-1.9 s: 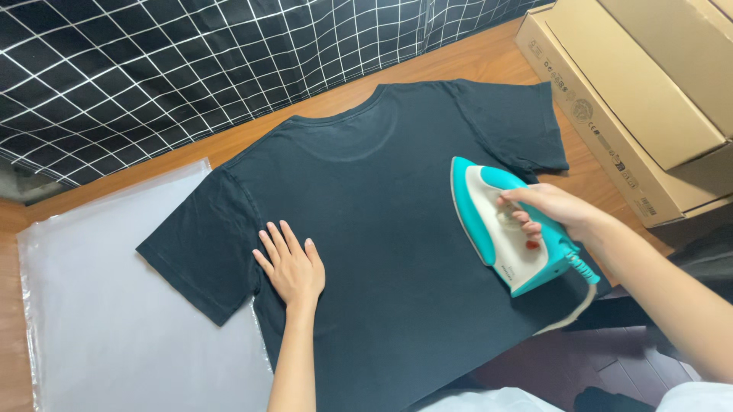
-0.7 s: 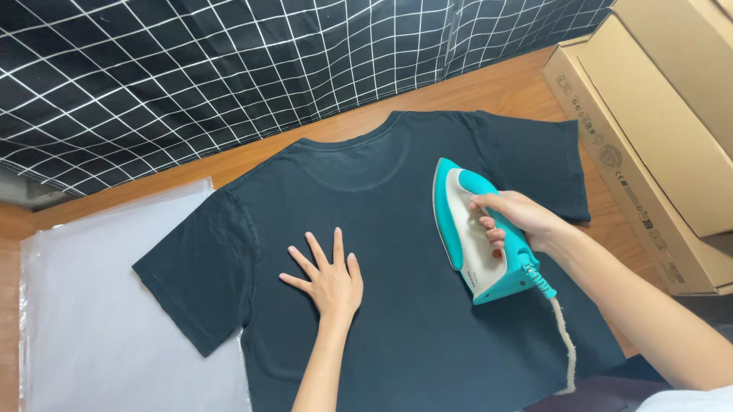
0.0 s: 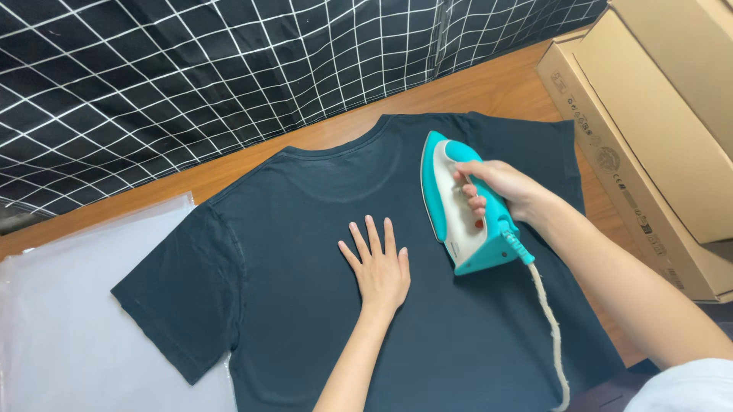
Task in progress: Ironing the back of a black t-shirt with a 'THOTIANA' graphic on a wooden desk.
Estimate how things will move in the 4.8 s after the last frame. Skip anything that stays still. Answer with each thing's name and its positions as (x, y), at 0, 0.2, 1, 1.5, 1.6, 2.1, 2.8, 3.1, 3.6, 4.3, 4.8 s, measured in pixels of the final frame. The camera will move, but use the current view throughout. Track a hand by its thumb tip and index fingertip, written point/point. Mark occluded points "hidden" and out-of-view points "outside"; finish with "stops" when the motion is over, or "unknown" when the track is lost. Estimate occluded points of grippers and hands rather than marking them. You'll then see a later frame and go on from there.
teal and white iron: (464, 204) (489, 247) (580, 171) (572, 196) (578, 203) (528, 153) (568, 203) (545, 177) (545, 147) (550, 176) (574, 180)
left hand: (404, 250)/(387, 221) (407, 246)/(389, 216) (462, 221)/(452, 188) (507, 209)/(482, 174) stops
right hand: (456, 169)/(457, 180) (482, 225)/(486, 235) (588, 150)/(577, 165) (571, 183)/(570, 196) (576, 191)/(574, 204) (524, 129)/(523, 143) (572, 189)/(571, 202) (545, 156)/(542, 170) (544, 118)/(543, 131) (553, 151)/(547, 167) (583, 149)/(575, 162)

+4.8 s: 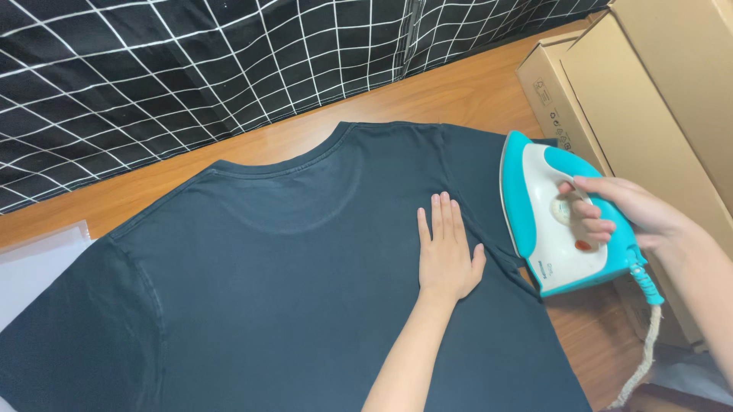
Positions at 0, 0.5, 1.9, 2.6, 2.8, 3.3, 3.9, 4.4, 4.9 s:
teal and white iron: (561, 215) (557, 210) (543, 189) (513, 183) (533, 180) (569, 242) (524, 186) (559, 278) (463, 309)
right hand: (574, 182)/(563, 194) (570, 173)/(562, 186) (550, 158)/(545, 169) (518, 153)/(511, 170) (542, 142)/(536, 156) (580, 222)/(565, 234) (529, 151)/(523, 167) (563, 243)/(549, 257) (460, 282)/(463, 295)

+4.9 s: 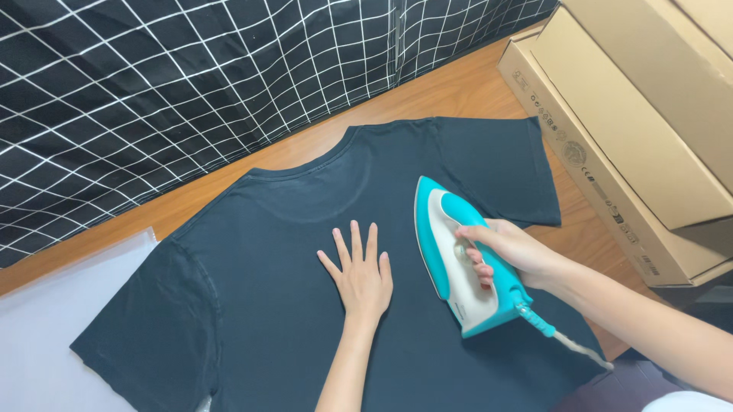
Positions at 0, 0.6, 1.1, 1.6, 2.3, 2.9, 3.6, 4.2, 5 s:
teal and white iron: (463, 256) (428, 199) (527, 289) (582, 358) (549, 317) (567, 349) (594, 375) (533, 322) (506, 365)
left hand: (383, 255)/(373, 226) (383, 255)/(373, 226) (381, 258)/(370, 228) (382, 261)/(370, 231) (385, 296)/(366, 266) (385, 297)/(365, 266) (383, 297)/(362, 268) (384, 299)/(365, 269) (378, 302)/(364, 272)
right hand: (457, 234)/(462, 246) (415, 162)/(418, 175) (523, 266)/(524, 278) (584, 353)/(587, 360) (552, 318)/(556, 314) (572, 349)/(570, 347) (603, 381)/(618, 384) (525, 305)/(530, 302) (546, 379)/(515, 338)

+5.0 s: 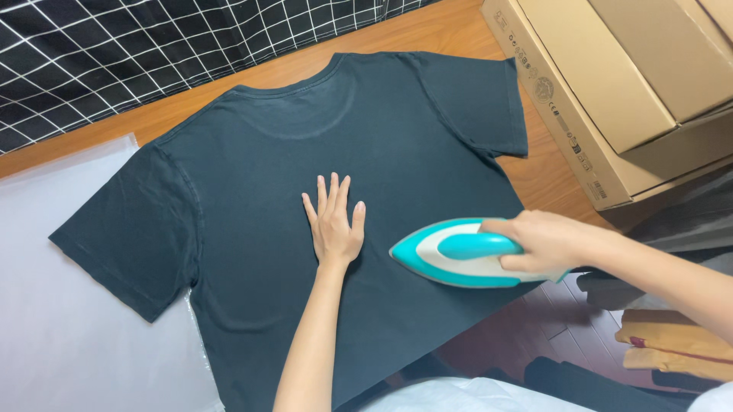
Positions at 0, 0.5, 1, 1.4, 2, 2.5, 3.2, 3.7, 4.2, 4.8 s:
teal and white iron: (472, 253) (488, 243) (391, 180) (402, 228) (453, 226) (376, 200) (408, 292) (400, 191) (419, 214) (473, 258)
left hand: (361, 201)/(349, 178) (335, 199)/(332, 175) (301, 205)/(301, 180) (306, 207)/(299, 181) (281, 211)/(282, 187) (252, 211)/(256, 185) (253, 207)/(259, 186) (294, 196)/(298, 173) (342, 190)/(337, 170) (354, 198)/(335, 168)
right hand: (505, 258)/(482, 232) (487, 230)/(492, 230) (390, 174)/(386, 153) (418, 228)/(407, 208) (456, 218)/(457, 202) (374, 188)/(379, 176) (438, 303)/(412, 282) (424, 187)/(400, 164) (449, 215)/(422, 198) (508, 258)/(493, 254)

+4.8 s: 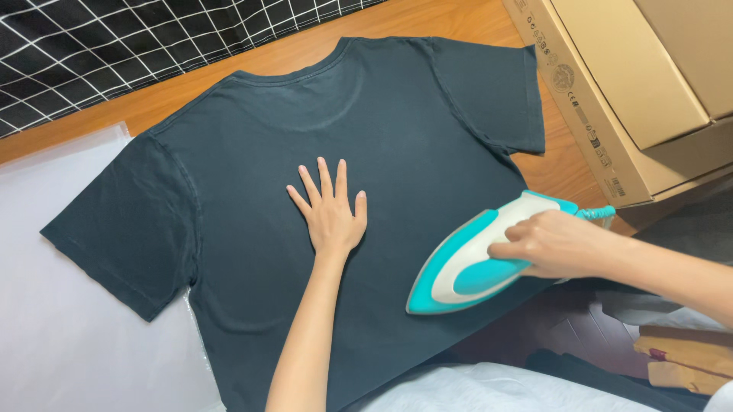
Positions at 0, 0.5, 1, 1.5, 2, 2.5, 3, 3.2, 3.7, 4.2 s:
teal and white iron: (483, 256) (457, 181) (518, 257) (501, 208) (533, 261) (503, 259) (407, 195) (412, 224) (435, 318) (394, 260)
left hand: (360, 192)/(340, 160) (357, 192)/(337, 163) (357, 191)/(340, 161) (357, 193)/(340, 162) (357, 191)/(340, 161) (337, 185)/(325, 160) (304, 198)/(301, 176) (304, 200)/(301, 179) (301, 200)/(300, 180) (229, 202)/(239, 181)
right hand: (521, 257)/(505, 253) (487, 176)/(460, 160) (555, 269)/(542, 258) (540, 216)/(523, 196) (569, 275)/(552, 261) (499, 249)/(516, 249) (405, 176)/(412, 170) (414, 218)/(415, 202) (457, 342)/(457, 327) (387, 247)/(406, 252)

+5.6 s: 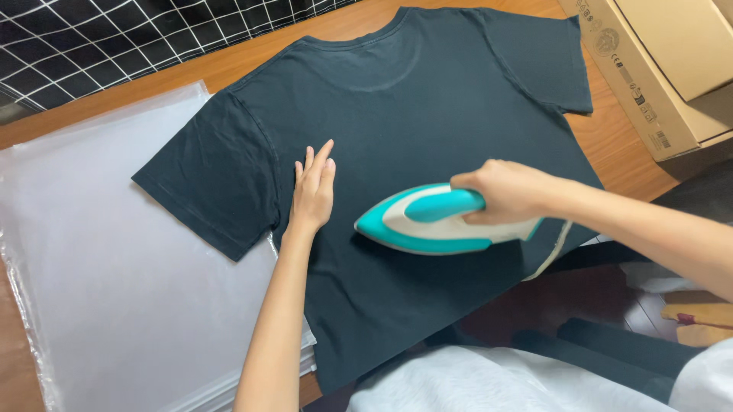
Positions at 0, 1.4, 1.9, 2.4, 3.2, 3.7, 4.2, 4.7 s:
teal and white iron: (441, 220) (455, 174) (462, 194) (470, 264) (358, 200) (372, 267) (379, 271) (381, 282)
left hand: (330, 160)/(333, 142) (354, 172)/(341, 144) (353, 171)/(341, 144) (341, 165)/(332, 144) (274, 218)/(253, 186) (265, 217)/(259, 188) (282, 227)/(266, 228) (277, 226)/(266, 224)
right hand: (467, 219)/(458, 198) (476, 176)/(466, 154) (483, 195)/(469, 173) (506, 272)/(495, 253) (357, 192)/(364, 185) (381, 269)/(384, 257) (388, 274)/(393, 263) (386, 285)/(387, 268)

